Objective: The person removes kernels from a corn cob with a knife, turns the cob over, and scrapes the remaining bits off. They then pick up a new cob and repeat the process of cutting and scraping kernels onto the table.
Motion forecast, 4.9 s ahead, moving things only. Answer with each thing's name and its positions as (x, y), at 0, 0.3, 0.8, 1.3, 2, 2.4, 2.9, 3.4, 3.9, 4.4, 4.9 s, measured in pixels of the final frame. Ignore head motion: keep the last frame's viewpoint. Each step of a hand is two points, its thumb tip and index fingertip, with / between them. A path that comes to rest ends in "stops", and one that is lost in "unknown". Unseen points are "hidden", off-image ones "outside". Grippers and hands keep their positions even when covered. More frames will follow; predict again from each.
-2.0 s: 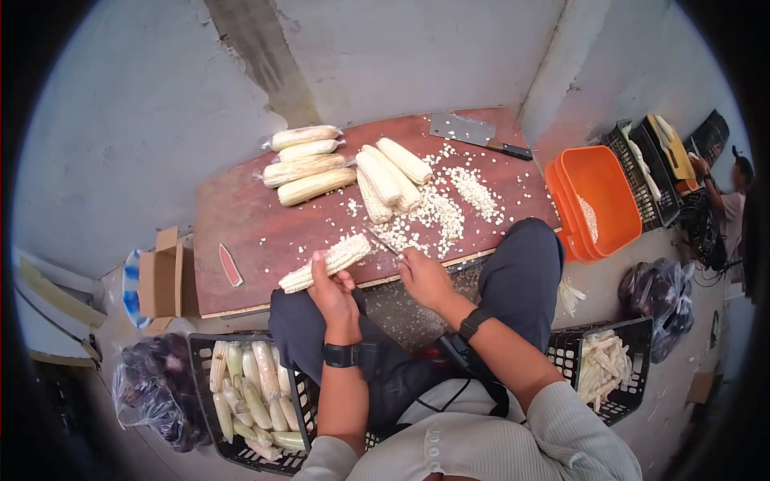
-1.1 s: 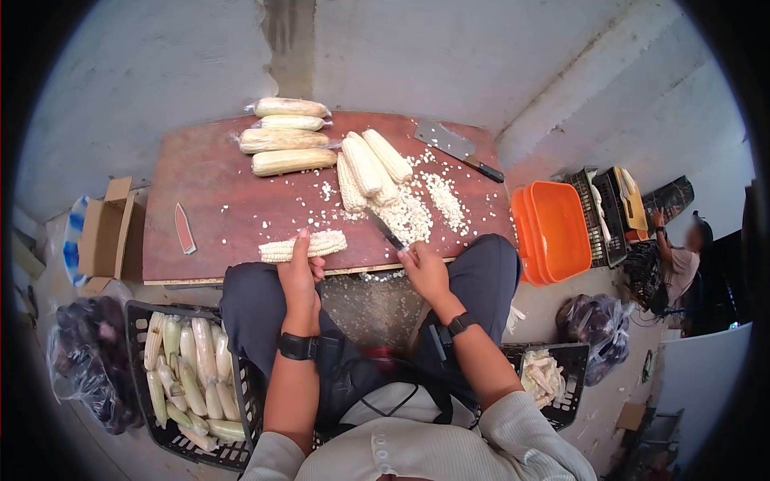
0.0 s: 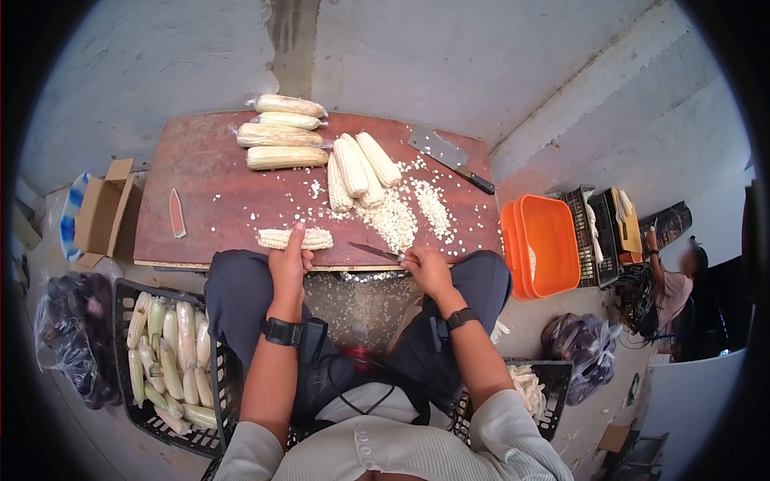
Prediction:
husked white corn cob: (295, 239) (301, 235) (306, 234) (310, 235) (310, 238) (305, 239) (307, 240) (306, 243) (309, 243) (315, 243) (334, 243)
small pointed knife: (381, 253) (410, 233) (399, 238) (408, 240) (442, 214) (425, 210) (431, 219) (386, 249) (390, 242) (394, 243) (384, 233)
left hand: (301, 226)/(307, 236) (307, 223)/(310, 234) (315, 221)/(316, 234) (318, 222)/(319, 235) (320, 228)/(320, 240) (316, 229)/(316, 240) (315, 226)/(316, 239) (314, 231)/(315, 243) (319, 232)/(319, 245) (323, 230)/(324, 245) (333, 233)/(339, 242)
right hand: (405, 264)/(410, 258) (427, 248)/(434, 242) (417, 251)/(421, 246) (428, 256)/(432, 248) (432, 239)/(438, 239) (419, 233)/(426, 234) (413, 242)/(415, 244) (387, 272)/(395, 281) (403, 262)/(406, 259) (409, 262)/(412, 258) (385, 266)/(392, 257)

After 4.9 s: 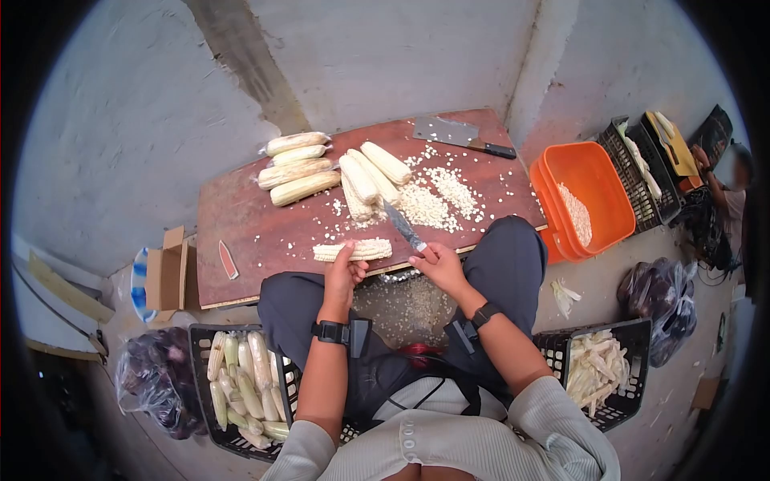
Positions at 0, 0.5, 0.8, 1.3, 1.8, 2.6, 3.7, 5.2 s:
husked white corn cob: (353, 250) (367, 252) (370, 247) (357, 249) (357, 246) (356, 249) (353, 247) (339, 245)
small pointed knife: (404, 228) (389, 232) (391, 229) (397, 229) (357, 237) (356, 241) (349, 241) (346, 244)
left hand: (348, 242)/(358, 248) (365, 245)/(374, 251) (365, 247)/(361, 240) (361, 250)/(350, 241) (362, 250)/(348, 242) (354, 249)/(342, 237) (351, 248)/(340, 242) (340, 246)/(328, 239)
right hand: (412, 260)/(419, 250) (397, 268)/(398, 249) (406, 258)/(403, 263) (408, 251)/(406, 251) (382, 260)/(386, 251) (380, 264)/(383, 251) (372, 264)/(386, 263) (371, 268)/(384, 267)

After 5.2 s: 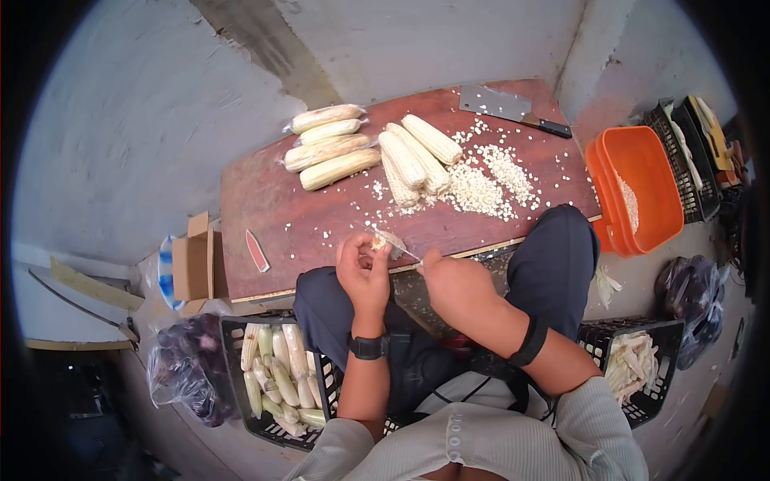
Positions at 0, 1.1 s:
small pointed knife: (395, 245) (382, 226)
right hand: (423, 274)/(438, 272) (413, 261)/(422, 251)

